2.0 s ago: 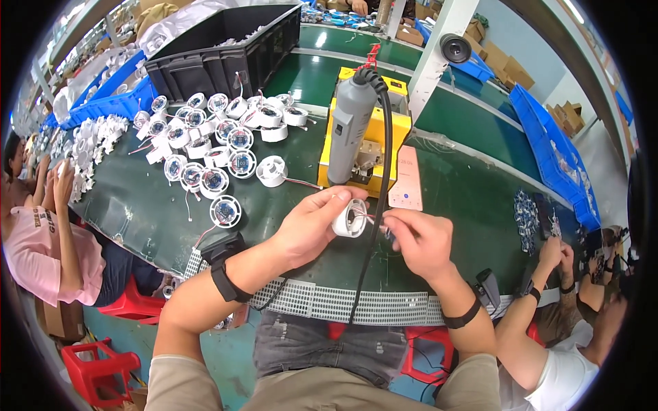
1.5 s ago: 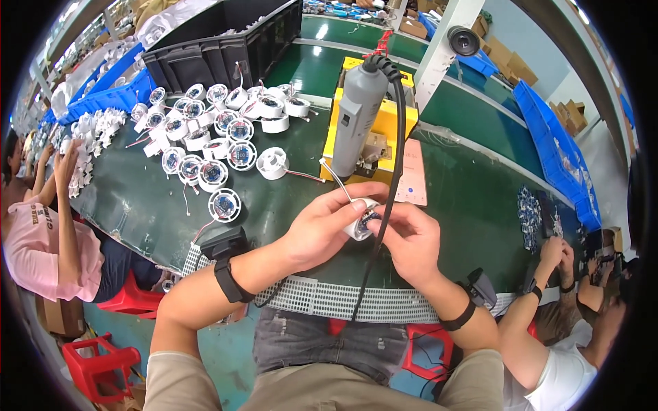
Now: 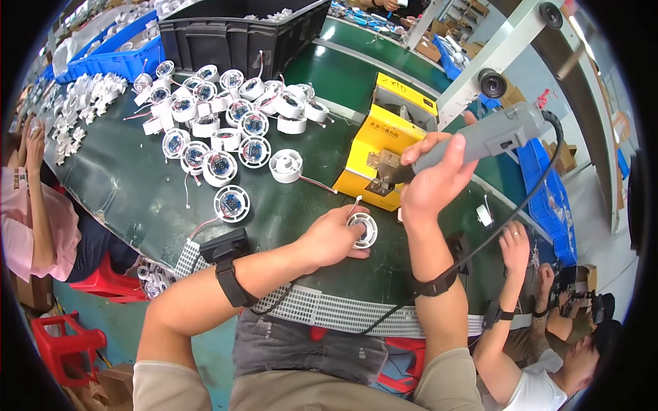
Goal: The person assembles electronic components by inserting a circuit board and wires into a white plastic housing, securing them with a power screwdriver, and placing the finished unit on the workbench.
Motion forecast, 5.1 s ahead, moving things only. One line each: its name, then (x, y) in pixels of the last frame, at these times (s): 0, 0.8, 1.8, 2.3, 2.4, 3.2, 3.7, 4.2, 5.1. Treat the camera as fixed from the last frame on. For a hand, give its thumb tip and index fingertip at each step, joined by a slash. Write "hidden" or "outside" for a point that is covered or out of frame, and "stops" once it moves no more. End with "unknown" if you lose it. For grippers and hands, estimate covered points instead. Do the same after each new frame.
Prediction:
gray power screwdriver: (475, 142) (473, 187) (424, 173) (419, 165) (418, 163) (408, 150) stops
white round housing with circuit board and wires: (360, 230) (356, 225) (343, 207) (307, 189) (300, 185) (241, 155) stops
white round housing with circuit board and wires: (484, 215) (484, 215) (484, 215) (484, 215) (484, 215) (465, 230) (383, 253) (380, 251) (374, 256)
left hand: (365, 226)/(368, 216) (360, 220)/(362, 214) (345, 205)/(347, 195) (302, 212)/(303, 180) (303, 212)/(301, 183) (321, 265)/(307, 264) (381, 272)/(390, 240) (381, 257)/(387, 241) (376, 234)/(384, 242)
right hand: (454, 138)/(461, 113) (451, 187)/(446, 157) (390, 177)/(414, 153) (456, 254)/(449, 252) (472, 249)/(472, 242) (450, 237)/(468, 224) (397, 264)/(386, 257) (402, 268)/(396, 264) (379, 277)/(381, 281)

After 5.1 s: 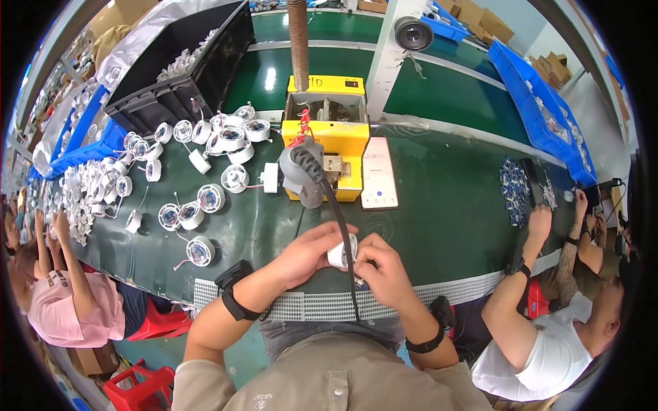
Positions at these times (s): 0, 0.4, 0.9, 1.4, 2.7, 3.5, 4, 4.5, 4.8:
gray power screwdriver: (303, 175) (303, 175) (303, 175) (303, 175) (385, 152) (373, 125) (359, 127) (386, 195) (379, 201)
white round housing with circuit board and wires: (342, 252) (343, 247) (345, 246) (339, 243) (349, 243) (351, 241) (346, 233) stops
left hand: (341, 230)/(357, 231) (345, 240)/(358, 224) (345, 237)/(357, 224) (334, 233)/(352, 223) (347, 241)/(351, 230) (348, 241)/(350, 228) (342, 231)/(346, 223) (339, 227)/(344, 217) (338, 227)/(344, 215)
right hand: (357, 266)/(360, 270) (361, 258)/(363, 263) (361, 257)/(364, 251) (354, 252)/(354, 239) (349, 167)/(371, 122) (364, 131)/(369, 102) (349, 137)/(354, 110) (386, 203)/(379, 164) (376, 210)/(375, 169)

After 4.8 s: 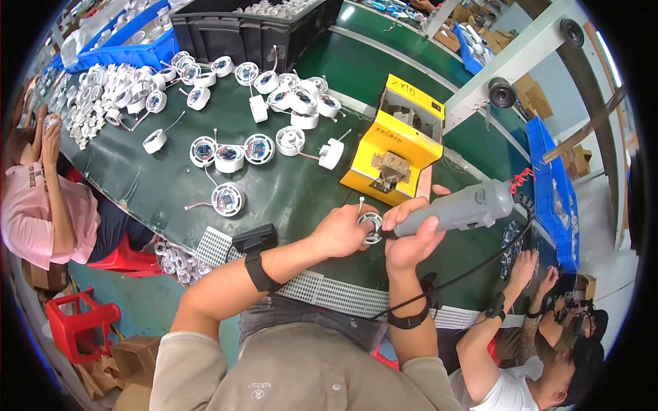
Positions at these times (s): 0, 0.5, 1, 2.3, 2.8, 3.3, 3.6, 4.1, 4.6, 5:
gray power screwdriver: (455, 211) (451, 217) (405, 161) stops
white round housing with circuit board and wires: (370, 228) (371, 227) (268, 161) (253, 134) stops
white round housing with circuit board and wires: (488, 215) (488, 215) (488, 215) (380, 240) (369, 239) (377, 239) (376, 237) (381, 244) (387, 246) (369, 240)
left hand: (370, 223)/(374, 215) (371, 222)/(375, 214) (267, 160)/(246, 117) (367, 225)/(373, 219) (375, 211)/(381, 225) (382, 260)/(395, 224) (380, 233)/(392, 219) (381, 244)/(401, 228) (392, 255)/(405, 221) (373, 235)/(380, 225)
right hand: (437, 218)/(435, 184) (429, 232)/(423, 192) (473, 206)/(494, 200) (388, 244)/(385, 238) (391, 259)/(400, 260) (388, 250)/(395, 254) (396, 253)/(408, 248) (385, 252)/(390, 239) (386, 250)/(400, 236) (384, 214)/(410, 190)

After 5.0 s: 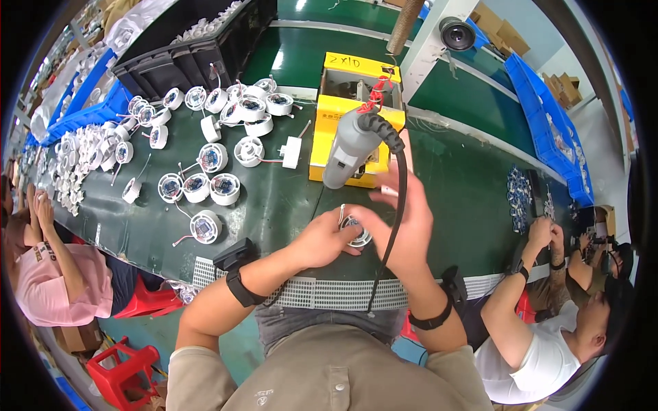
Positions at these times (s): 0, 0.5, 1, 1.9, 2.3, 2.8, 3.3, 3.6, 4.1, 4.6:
gray power screwdriver: (352, 147) (448, 112) (427, 104) (421, 173) (415, 170) (351, 147) stops
white round housing with circuit board and wires: (357, 230) (354, 220) (354, 217) (351, 214) (352, 211) (246, 153) (203, 135) stops
white round housing with circuit board and wires: hidden hidden hidden (487, 181) (487, 181) (487, 181) (460, 184) (354, 238) (338, 234) (332, 223)
left hand: (360, 225)/(366, 211) (356, 217)/(361, 204) (353, 213)/(358, 201) (351, 210)/(357, 202) (354, 206)/(358, 197) (249, 169)/(226, 138) (329, 242)/(333, 225) (346, 222)/(358, 205) (337, 204)/(348, 228) (335, 244)/(343, 201)
right hand: (360, 202)/(383, 170) (410, 119)/(424, 90) (388, 116)/(401, 91) (389, 186)/(396, 150) (385, 190)/(391, 153) (447, 173)/(464, 155) (450, 196)/(465, 183) (348, 254)/(366, 219) (353, 239)/(341, 208) (361, 229)/(359, 222)

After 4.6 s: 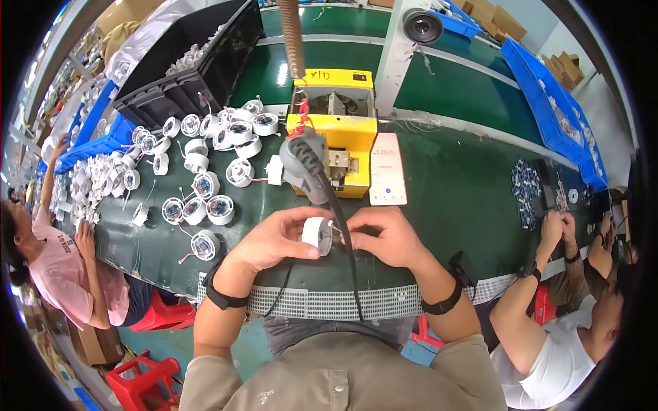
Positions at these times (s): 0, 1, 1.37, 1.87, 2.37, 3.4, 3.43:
left hand: (320, 257)/(331, 214) (304, 224)/(327, 210) (306, 227)/(327, 215) (304, 221)/(323, 207) (325, 230)/(338, 207) (325, 216)/(336, 209) (326, 215)/(337, 209)
right hand: (348, 240)/(346, 234) (336, 247)/(347, 249) (331, 242)/(341, 240) (346, 239)/(344, 228) (338, 230)/(345, 216) (324, 200)/(362, 163) (330, 199)/(371, 171)

